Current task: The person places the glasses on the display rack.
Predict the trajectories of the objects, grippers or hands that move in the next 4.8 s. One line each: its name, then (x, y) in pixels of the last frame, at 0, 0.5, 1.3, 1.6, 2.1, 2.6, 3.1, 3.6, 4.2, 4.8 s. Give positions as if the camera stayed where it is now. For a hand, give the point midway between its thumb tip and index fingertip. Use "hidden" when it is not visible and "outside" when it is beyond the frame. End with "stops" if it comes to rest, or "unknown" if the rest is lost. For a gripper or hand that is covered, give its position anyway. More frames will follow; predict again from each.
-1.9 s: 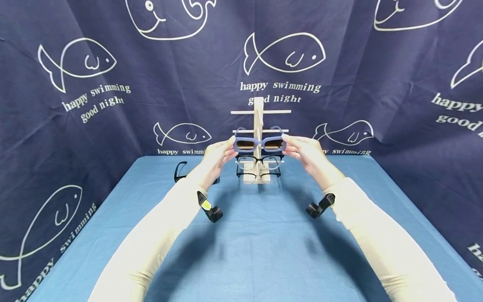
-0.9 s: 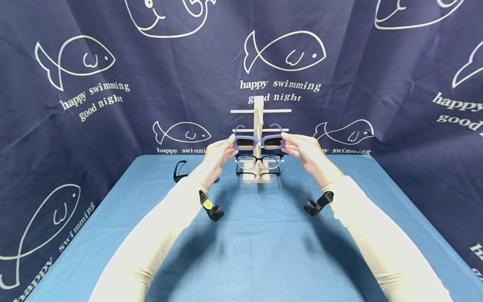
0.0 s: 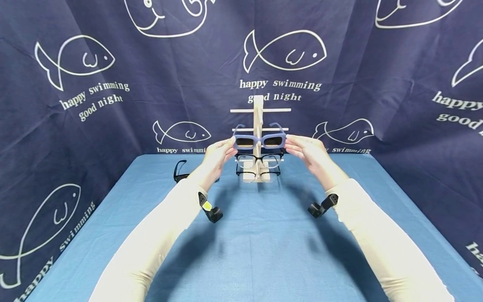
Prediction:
left hand: (239, 139) (237, 142) (226, 152) (220, 160) (212, 167) (209, 170) (202, 174) (198, 176) (194, 179) (189, 181)
right hand: (292, 136) (297, 140) (301, 145) (300, 149) (295, 155) (289, 158) (276, 158) (268, 161) (258, 163) (248, 164)

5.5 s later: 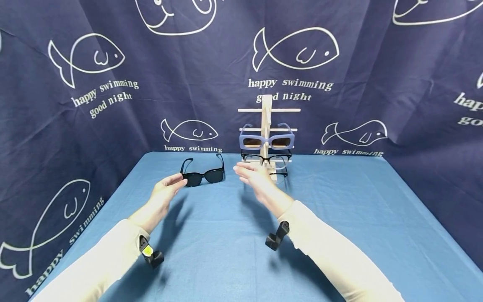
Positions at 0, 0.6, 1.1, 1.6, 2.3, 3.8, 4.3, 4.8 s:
right hand: (240, 166) (230, 164) (227, 164) (226, 165) (223, 162) (223, 168) stops

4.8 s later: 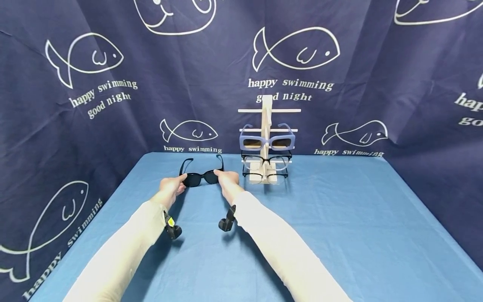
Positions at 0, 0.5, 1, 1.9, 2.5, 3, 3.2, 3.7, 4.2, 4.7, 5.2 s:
black sunglasses: (202, 177) (202, 177) (202, 178) (201, 178) (199, 180) (197, 178) (195, 177) (192, 176) (188, 172) (186, 169) (183, 165)
left hand: (185, 177) (185, 177) (186, 177) (184, 179) (181, 180) (178, 180) (177, 178) (174, 177) (170, 173) (167, 170) (163, 164)
right hand: (221, 172) (223, 172) (221, 172) (222, 172) (220, 174) (216, 172) (215, 171) (213, 168) (209, 166) (208, 162) (206, 156)

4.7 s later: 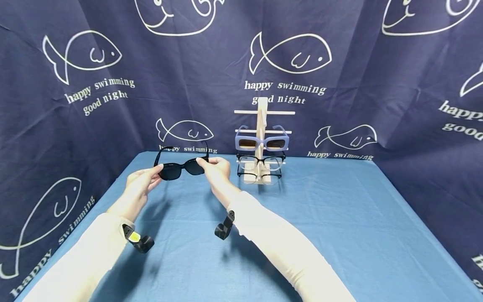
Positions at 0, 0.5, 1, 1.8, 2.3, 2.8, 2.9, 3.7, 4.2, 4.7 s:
black sunglasses: (183, 168) (180, 163) (179, 155) (183, 140) (186, 133) (191, 126) (192, 123) (210, 111) (228, 107) (243, 105)
left hand: (163, 168) (160, 162) (159, 155) (161, 139) (162, 130) (167, 122) (169, 121) (187, 106) (203, 102) (219, 101)
right hand: (204, 161) (202, 155) (204, 147) (208, 132) (212, 125) (218, 117) (219, 116) (236, 102) (255, 97) (271, 96)

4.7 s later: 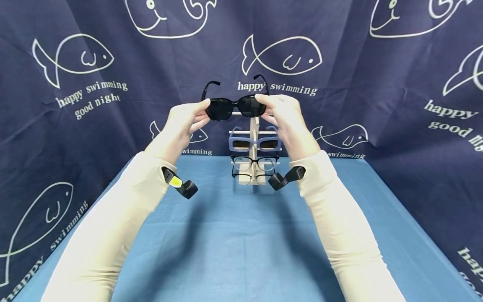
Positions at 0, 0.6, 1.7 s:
black sunglasses: (235, 107) (247, 111) (257, 121)
left hand: (212, 103) (222, 106) (234, 117)
right hand: (263, 97) (277, 103) (286, 114)

